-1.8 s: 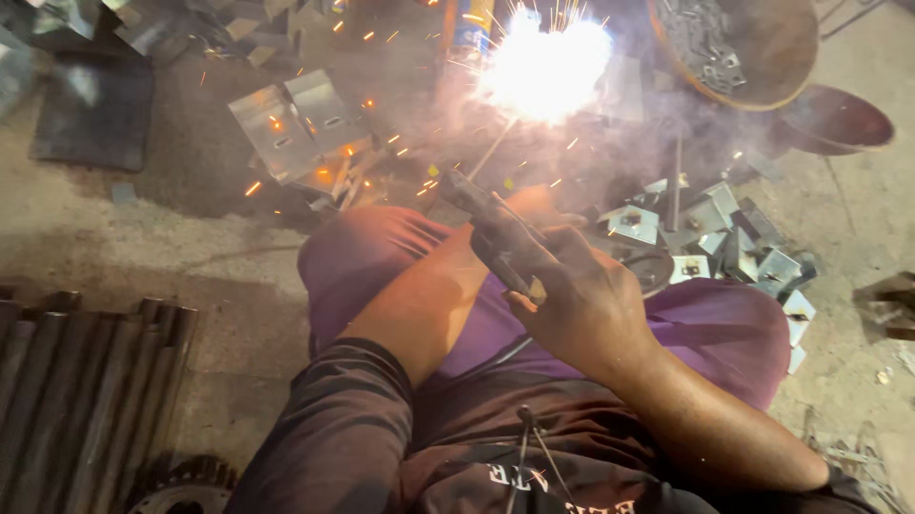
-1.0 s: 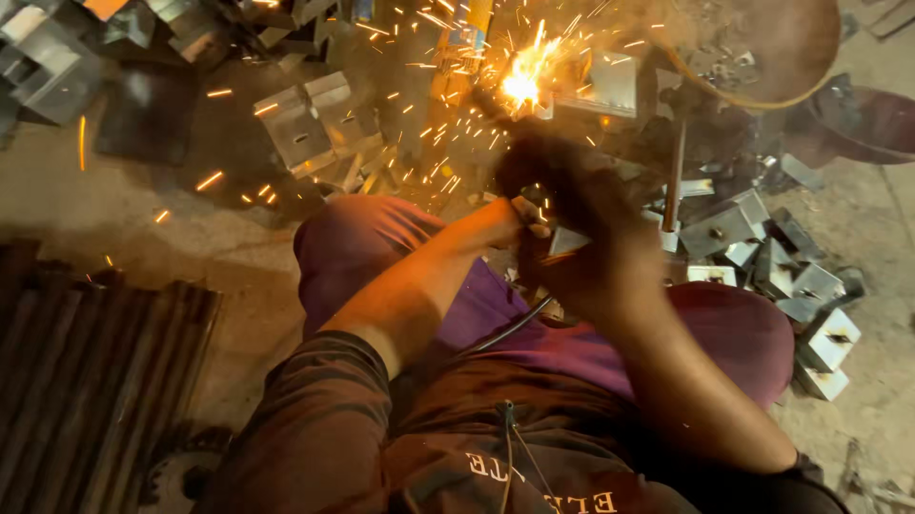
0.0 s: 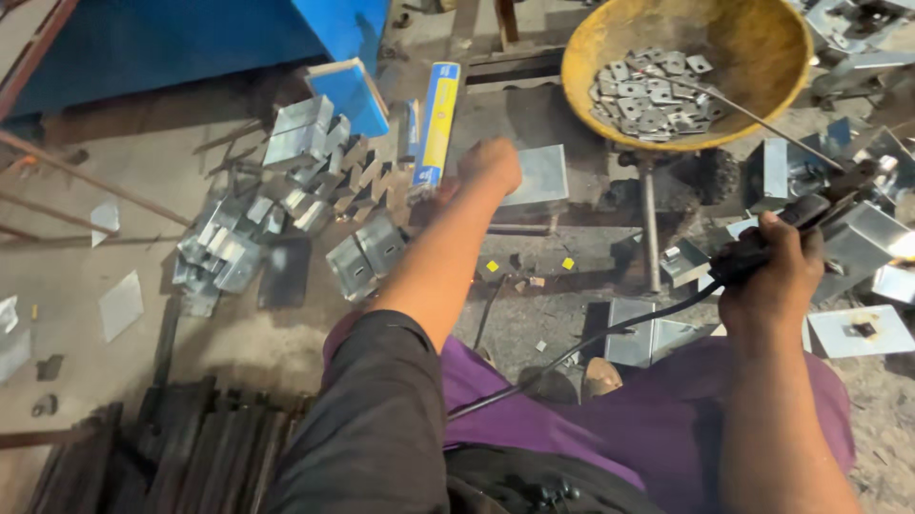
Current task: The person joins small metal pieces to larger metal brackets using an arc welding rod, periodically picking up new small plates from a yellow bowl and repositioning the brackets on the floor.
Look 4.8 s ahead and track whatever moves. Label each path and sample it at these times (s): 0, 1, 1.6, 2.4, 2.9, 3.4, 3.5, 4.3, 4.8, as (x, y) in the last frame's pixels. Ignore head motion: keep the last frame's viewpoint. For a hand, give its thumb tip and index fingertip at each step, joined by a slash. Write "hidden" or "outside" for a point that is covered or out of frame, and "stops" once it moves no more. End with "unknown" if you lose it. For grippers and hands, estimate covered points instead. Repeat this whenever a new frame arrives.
welding electrode holder with rod: (793, 221) (727, 206) (710, 212) (703, 217) (697, 243) (629, 266) (624, 266) stops
box-shaped metal bracket: (529, 176) (531, 179) (514, 180) (490, 181) stops
small metal plate with hole: hidden (536, 139) hidden hidden (502, 143) stops
small metal plate with hole: hidden hidden hidden hidden (493, 236) (489, 217) (489, 218) (484, 213) hidden
left hand: (505, 169)/(503, 156) (526, 184)/(515, 161) (514, 178)/(507, 170) (500, 254)/(501, 250) (484, 233)/(484, 237) (482, 233)/(485, 235) (482, 231)/(485, 234) (480, 223)/(483, 233) (480, 222)/(484, 230)
right hand: (767, 220)/(780, 222) (680, 232)/(735, 191) (674, 229)/(702, 193) (662, 233)/(698, 198) (656, 263)/(713, 219) (591, 285)/(635, 239) (588, 290)/(632, 239) (582, 287)/(625, 247) (591, 289)/(615, 268)

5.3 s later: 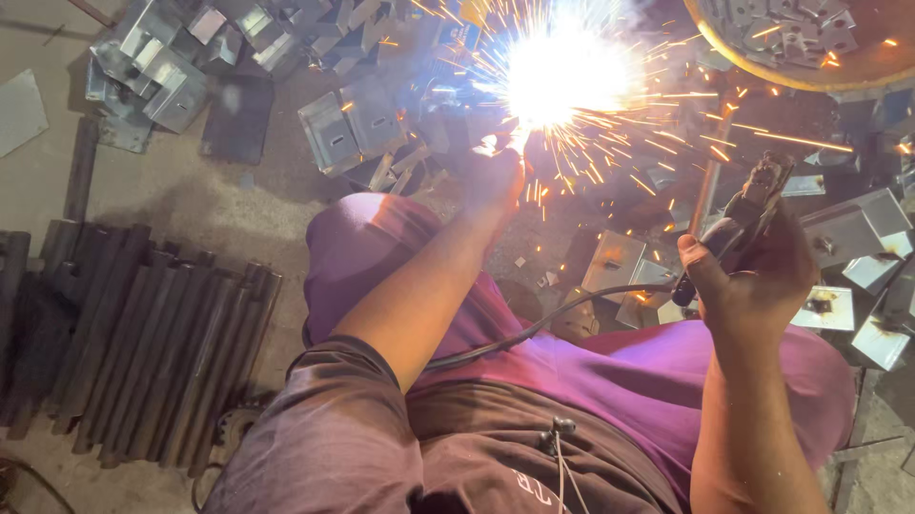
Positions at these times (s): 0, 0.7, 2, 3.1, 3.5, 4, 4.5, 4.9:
welding electrode holder with rod: (735, 224) (752, 222) (527, 308) (423, 304) (412, 304) (408, 308) (423, 300) (436, 297)
left hand: (522, 129)/(515, 141) (526, 129)/(524, 144) (596, 201)/(590, 198) (629, 246)/(625, 228) (639, 247)/(639, 227) (677, 206)/(676, 179) (635, 251)/(638, 223) (631, 254)/(638, 223)
right hand: (688, 240)/(724, 222) (696, 240)/(746, 201) (587, 308)/(625, 257) (531, 306)/(520, 266) (529, 304)/(519, 262) (532, 307)/(521, 265) (537, 302)/(531, 254) (537, 297)/(539, 256)

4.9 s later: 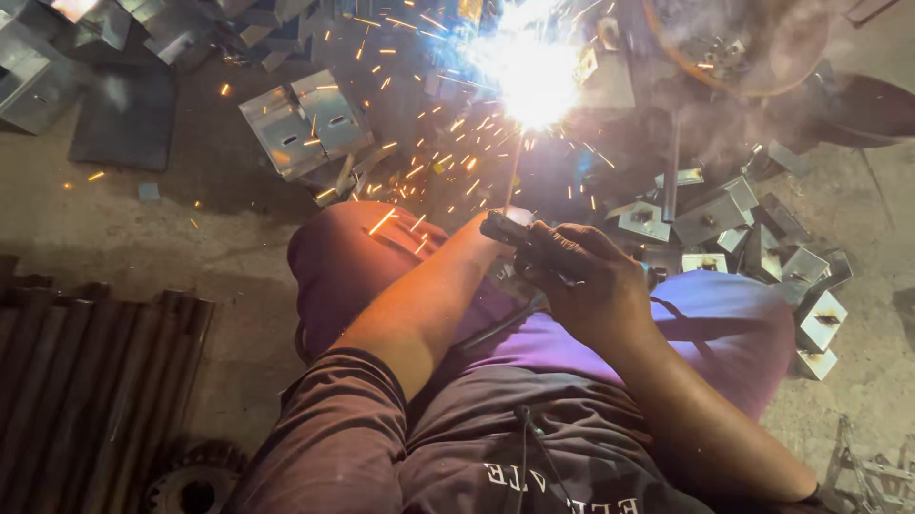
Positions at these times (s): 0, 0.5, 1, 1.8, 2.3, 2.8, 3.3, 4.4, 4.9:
welding electrode holder with rod: (532, 243) (637, 207) (836, 351) (732, 423) (746, 444) (746, 444) hidden hidden hidden
box-shaped metal bracket: (589, 77) (589, 77) (660, 71) (765, 228) outside hidden hidden hidden hidden
box-shaped metal bracket: hidden hidden hidden (641, 312) (641, 312) (641, 312) (641, 312) (561, 334) (570, 328)
small metal plate with hole: (608, 34) (608, 34) (684, 33) hidden hidden hidden hidden hidden hidden
small metal plate with hole: (542, 99) (542, 99) (604, 100) hidden hidden hidden hidden hidden hidden
left hand: (544, 245)/(546, 220) (543, 243)/(548, 215) (568, 137)/(576, 141) (586, 198)/(574, 209) outside (614, 84)/(607, 73) (555, 148)/(541, 142) (558, 150)/(543, 138) (563, 151)/(547, 134)
right hand: (529, 267)/(535, 228) (622, 217)/(624, 198) (833, 344)/(812, 337) (698, 402)/(684, 406) (718, 445)/(703, 447) (776, 436)/(768, 439) (751, 274)/(745, 275) (575, 331)/(584, 319) (568, 325)/(590, 300)

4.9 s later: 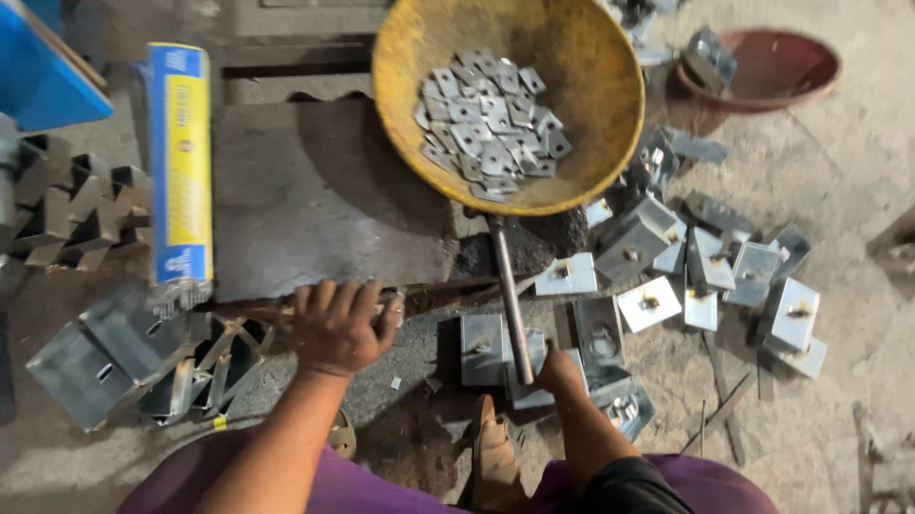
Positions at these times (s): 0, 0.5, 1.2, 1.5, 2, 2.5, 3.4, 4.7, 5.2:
box-shaped metal bracket: (543, 378) (527, 399) (357, 282) (335, 271) (377, 281) (371, 298) (351, 318) (345, 285) (345, 285)
small metal plate with hole: hidden hidden hidden hidden hidden hidden (531, 143) (565, 198) hidden
left hand: (396, 301)/(375, 284) (411, 276)/(389, 279) (301, 227)/(291, 219) (332, 337)/(310, 229) (330, 357)/(326, 244) (356, 286)/(327, 223) (340, 272)/(325, 240) (453, 309)/(455, 320) (470, 339)/(468, 338)
right hand: (537, 381)/(553, 341) (518, 399)/(538, 390) (401, 255)/(413, 235) (370, 244)/(378, 231) (472, 194)/(489, 197) (547, 126)/(573, 113) (551, 140)/(560, 123) (576, 179)/(599, 174) (585, 102)/(601, 92)

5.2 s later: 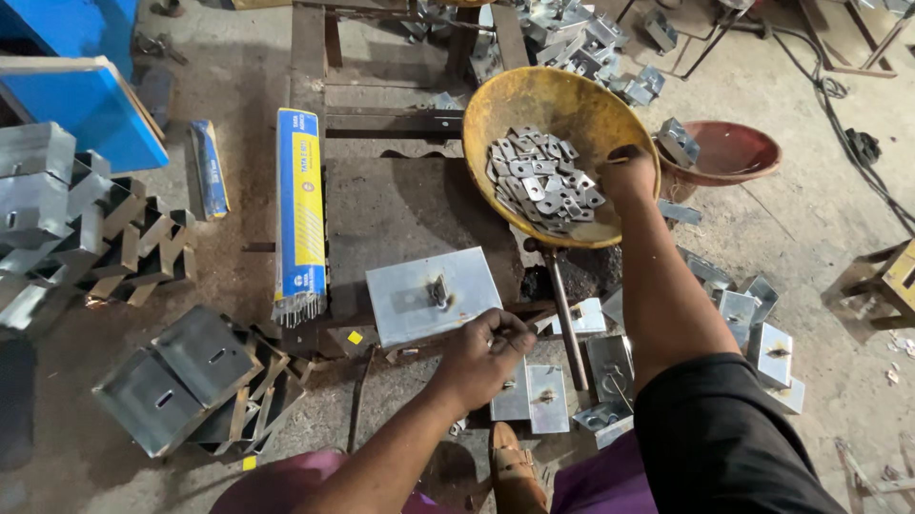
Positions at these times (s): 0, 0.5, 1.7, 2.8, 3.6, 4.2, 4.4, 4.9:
welding electrode holder with rod: hidden hidden (741, 414) (783, 323) (559, 378) (547, 385) stops
small metal plate with hole: hidden hidden (679, 382) (382, 350) (370, 354) (371, 351) (370, 349) (367, 345)
left hand: (531, 338)/(524, 341) (550, 349)/(536, 347) (543, 345)/(529, 350) (367, 300)/(370, 297) (367, 304)/(370, 323) (368, 304)/(373, 315) stops
right hand: (594, 163)/(606, 156) (577, 189)/(582, 169) (729, 398)/(755, 404) (855, 322)/(824, 307) (524, 420)/(567, 349) (513, 417)/(548, 358) (508, 418)/(542, 359) (508, 412)/(533, 368)

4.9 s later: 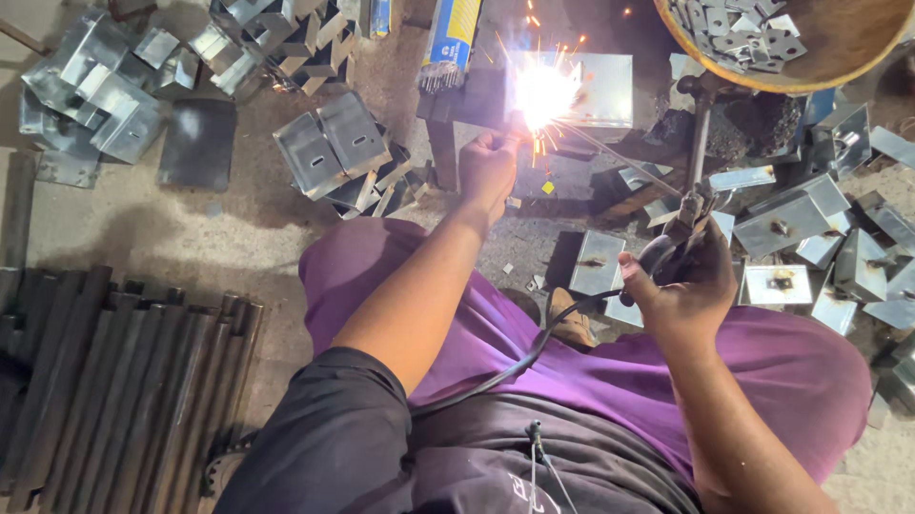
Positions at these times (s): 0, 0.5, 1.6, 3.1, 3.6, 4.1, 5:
welding electrode holder with rod: (675, 243) (678, 241) (687, 237) (509, 250) (484, 243) (474, 230) (481, 227)
left hand: (517, 132)/(518, 144) (513, 140)/(513, 137) (513, 141)/(514, 135) (600, 253)/(602, 240) (612, 253)/(611, 240) (635, 226)/(632, 215) (634, 215)/(625, 205)
right hand: (626, 257)/(670, 224) (633, 254)/(676, 219) (637, 248)/(682, 211) (506, 280)/(511, 224) (491, 271)/(477, 226) (479, 252)/(472, 215) (489, 252)/(484, 210)

